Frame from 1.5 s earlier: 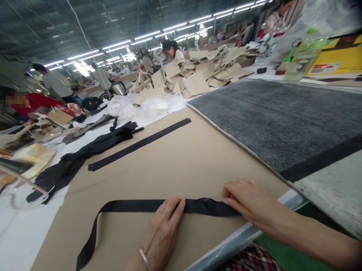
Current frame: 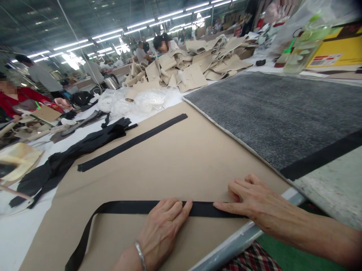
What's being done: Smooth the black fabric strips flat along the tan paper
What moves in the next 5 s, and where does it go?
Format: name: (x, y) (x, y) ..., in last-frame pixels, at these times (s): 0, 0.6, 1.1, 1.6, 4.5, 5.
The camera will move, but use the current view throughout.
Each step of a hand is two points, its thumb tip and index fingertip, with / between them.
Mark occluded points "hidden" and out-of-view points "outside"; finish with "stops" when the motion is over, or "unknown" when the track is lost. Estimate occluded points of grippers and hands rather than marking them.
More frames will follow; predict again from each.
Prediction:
black fabric strip: (139, 207) (140, 207) (140, 207) (135, 208) (76, 257) (69, 249)
left hand: (180, 216)/(194, 202) (182, 216)/(195, 202) (202, 215)/(210, 201) (163, 212)/(177, 202) (59, 217)/(65, 216) (37, 207)/(50, 198)

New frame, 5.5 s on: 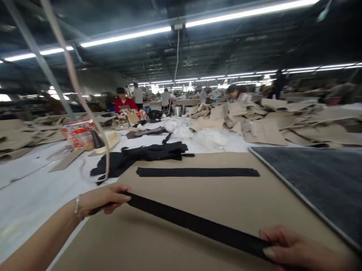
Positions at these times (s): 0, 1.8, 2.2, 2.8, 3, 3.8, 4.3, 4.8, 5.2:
black fabric strip: (189, 221) (175, 172) (196, 171) stops
left hand: (132, 197)/(127, 200) (178, 180)/(178, 176) (212, 202)/(212, 194) unknown
right hand: (265, 253)/(269, 263) (288, 196)/(276, 191) unknown

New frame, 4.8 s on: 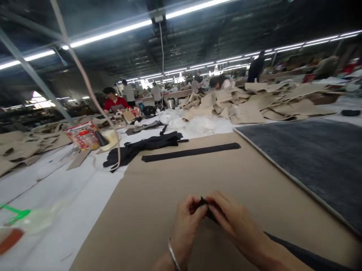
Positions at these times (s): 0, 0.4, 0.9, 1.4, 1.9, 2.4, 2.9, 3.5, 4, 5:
black fabric strip: (294, 251) (244, 253) (227, 232) (194, 218) (188, 216) (186, 215) (185, 215) (183, 216) stops
left hand: (210, 206)/(206, 208) (168, 204)/(161, 210) (136, 217)/(134, 215) (131, 222)/(129, 220) (121, 233)/(128, 222) (123, 242)/(129, 226) (122, 241)/(128, 227) (120, 242)/(127, 228) (117, 242)/(126, 227) (115, 244)/(125, 228)
right hand: (213, 204)/(206, 207) (193, 227)/(183, 215) unknown

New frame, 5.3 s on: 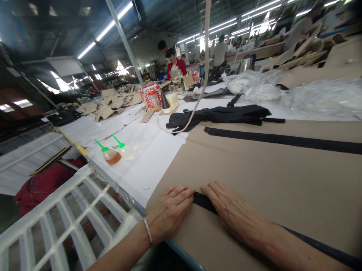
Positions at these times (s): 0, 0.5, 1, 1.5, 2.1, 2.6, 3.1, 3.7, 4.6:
black fabric strip: (297, 236) (310, 241) (322, 246) (355, 259) (358, 264) outside outside outside outside
left hand: (187, 205)/(196, 199) (187, 202)/(202, 193) (193, 205)/(208, 197) (191, 204)/(212, 198) (195, 203)/(206, 198) (224, 215)/(238, 206) (222, 219)/(241, 209) (219, 221)/(243, 212) (219, 219)/(258, 220)
right hand: (217, 200)/(202, 194) (217, 205)/(212, 206) (227, 209)/(216, 208) (242, 217)/(232, 218) (241, 218)/(233, 218) (244, 219)/(240, 219) (264, 227)/(260, 229) (275, 235)/(266, 232) outside

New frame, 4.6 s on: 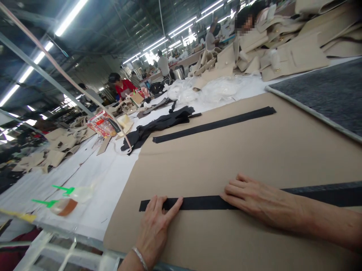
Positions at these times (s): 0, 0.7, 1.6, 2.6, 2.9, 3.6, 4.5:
black fabric strip: (232, 202) (243, 203) (247, 203) (264, 209) (267, 209) (274, 209) (270, 208)
left hand: (159, 212)/(181, 198) (217, 209)/(229, 199) (213, 207)/(243, 195) (278, 209)/(297, 197) (278, 206)/(307, 195) (292, 209)/(314, 200) (312, 209)/(338, 193)
right hand: (236, 200)/(232, 208) (246, 200)/(251, 207) (295, 204)/(288, 206) (340, 206)/(340, 210) outside outside outside

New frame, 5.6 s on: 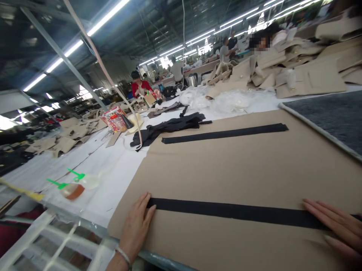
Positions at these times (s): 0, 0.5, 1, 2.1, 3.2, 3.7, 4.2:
black fabric strip: (238, 212) (223, 206) (206, 132) (222, 135) stops
left hand: (150, 205)/(150, 195) (155, 189)/(149, 193) (169, 136)/(167, 136) (248, 179)/(256, 175) outside outside unknown

